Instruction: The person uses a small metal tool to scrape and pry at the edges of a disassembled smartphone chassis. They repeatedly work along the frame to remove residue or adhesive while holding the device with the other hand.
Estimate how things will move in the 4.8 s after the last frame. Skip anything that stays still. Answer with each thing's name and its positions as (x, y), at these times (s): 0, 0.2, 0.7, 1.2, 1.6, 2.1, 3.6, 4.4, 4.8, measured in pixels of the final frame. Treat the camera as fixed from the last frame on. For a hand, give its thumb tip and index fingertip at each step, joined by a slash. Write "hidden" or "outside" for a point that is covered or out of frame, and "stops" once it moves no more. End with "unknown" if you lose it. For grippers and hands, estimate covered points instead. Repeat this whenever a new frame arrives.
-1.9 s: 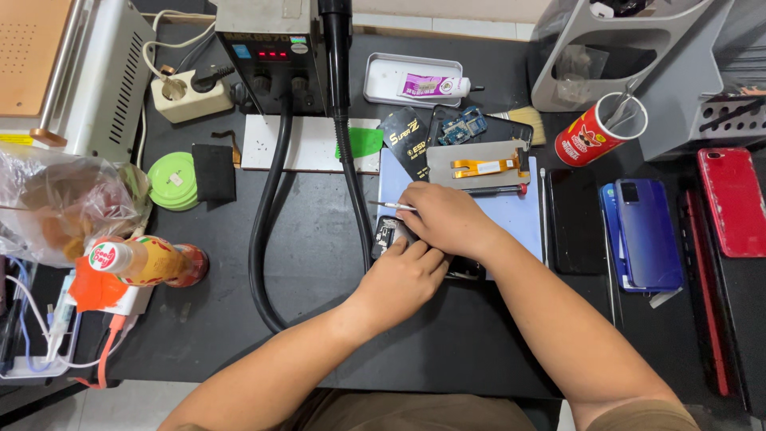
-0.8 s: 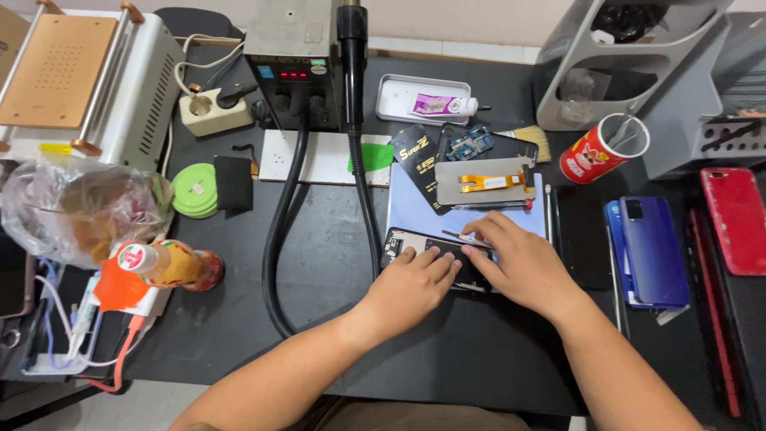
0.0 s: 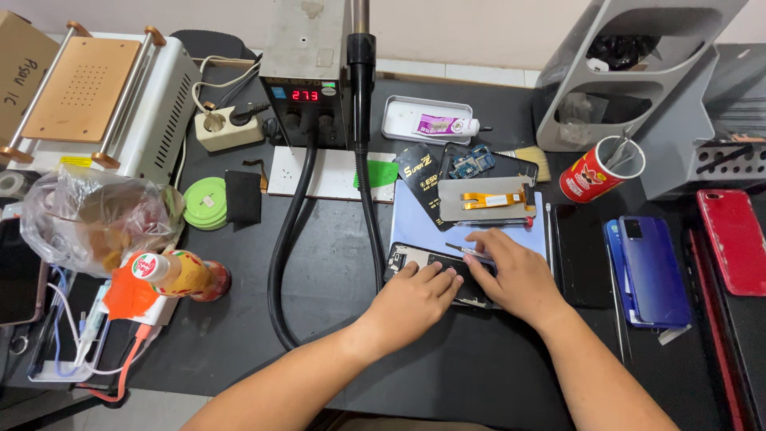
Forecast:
small metal scraping tool: (470, 251) (470, 252) (468, 254) (468, 256) (472, 251) (476, 259) (483, 254) (420, 244) (448, 245)
right hand: (467, 261)/(470, 241) (465, 261)/(468, 245) (465, 263)/(470, 253) (468, 264)/(470, 251) (493, 270)/(485, 254) (484, 270)/(480, 257) (498, 266)/(488, 253) (429, 252)/(420, 241) (455, 253)/(452, 245)

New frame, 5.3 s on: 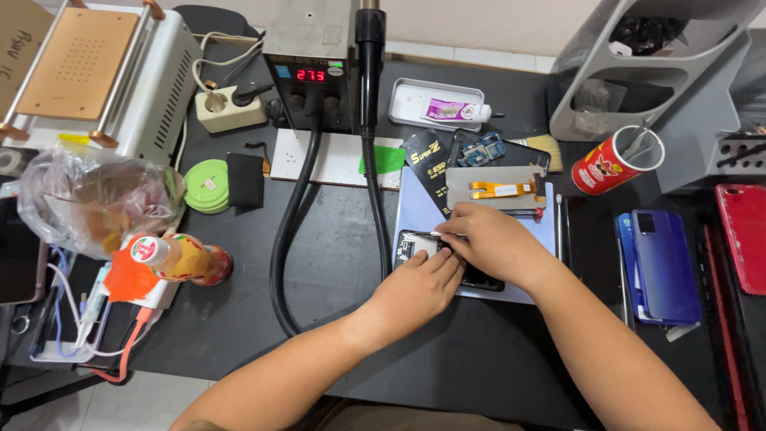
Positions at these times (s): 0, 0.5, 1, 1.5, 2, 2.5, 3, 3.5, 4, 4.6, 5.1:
black smartphone chassis: (450, 260) (449, 260) (450, 261) (453, 261) (456, 227) (414, 233) (423, 222) (464, 251) (461, 264) stops
small metal scraping tool: (439, 233) (427, 233) (425, 233) (478, 219) (560, 200) (505, 237) (535, 265) (507, 302) (525, 278) (514, 260) (513, 258)
left hand: (441, 288)/(459, 260) (441, 290)/(453, 268) (441, 290)/(452, 271) (443, 289)/(460, 260) (422, 238)/(433, 213) (388, 200)/(455, 205) (434, 220)/(433, 187) (419, 235)/(388, 185) (449, 290)/(472, 269) (448, 292)/(469, 270) (449, 292)/(463, 274)
right hand: (445, 239)/(442, 231) (433, 239)/(428, 231) (430, 238)/(425, 231) (478, 230)/(479, 217) (545, 221)/(553, 214) (504, 240)/(509, 231) (507, 253)/(517, 238) (499, 280)/(495, 266) (523, 286)/(528, 268) (524, 275)/(520, 262) (526, 272)/(515, 258)

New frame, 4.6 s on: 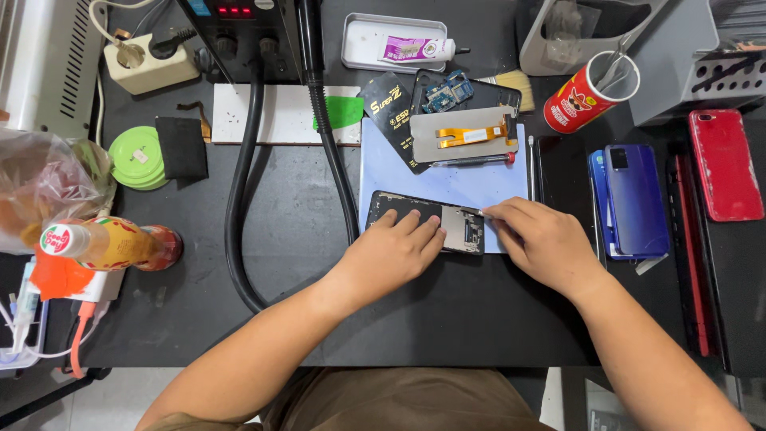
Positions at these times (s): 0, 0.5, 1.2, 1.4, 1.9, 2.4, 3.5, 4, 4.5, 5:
small metal scraping tool: (483, 213) (483, 211) (488, 212) (468, 208) (478, 210) (469, 181) (466, 185) (464, 189) (461, 185) (460, 184)
right hand: (495, 227)/(489, 215) (497, 224)/(485, 211) (495, 220)/(486, 211) (484, 220)/(476, 210) (487, 216)/(480, 206) (450, 204)/(464, 191) (448, 204)/(467, 198) stops

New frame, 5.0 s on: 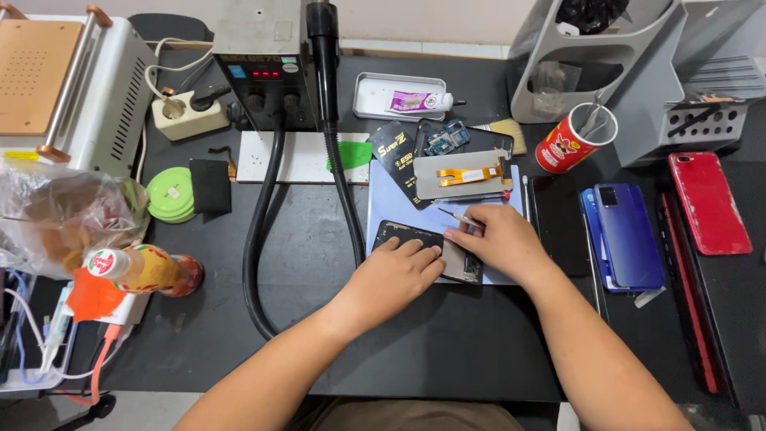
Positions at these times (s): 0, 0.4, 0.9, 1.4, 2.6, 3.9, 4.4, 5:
small metal scraping tool: (461, 218) (453, 227) (443, 231) (440, 231) (456, 224) (482, 205) (465, 218) (462, 218)
right hand: (449, 236)/(469, 236) (449, 237)/(453, 230) (448, 239)/(456, 233) (447, 238)/(455, 233) (456, 229)/(458, 217) (492, 220)/(498, 213) (482, 232)/(466, 217) (476, 228)/(465, 218)

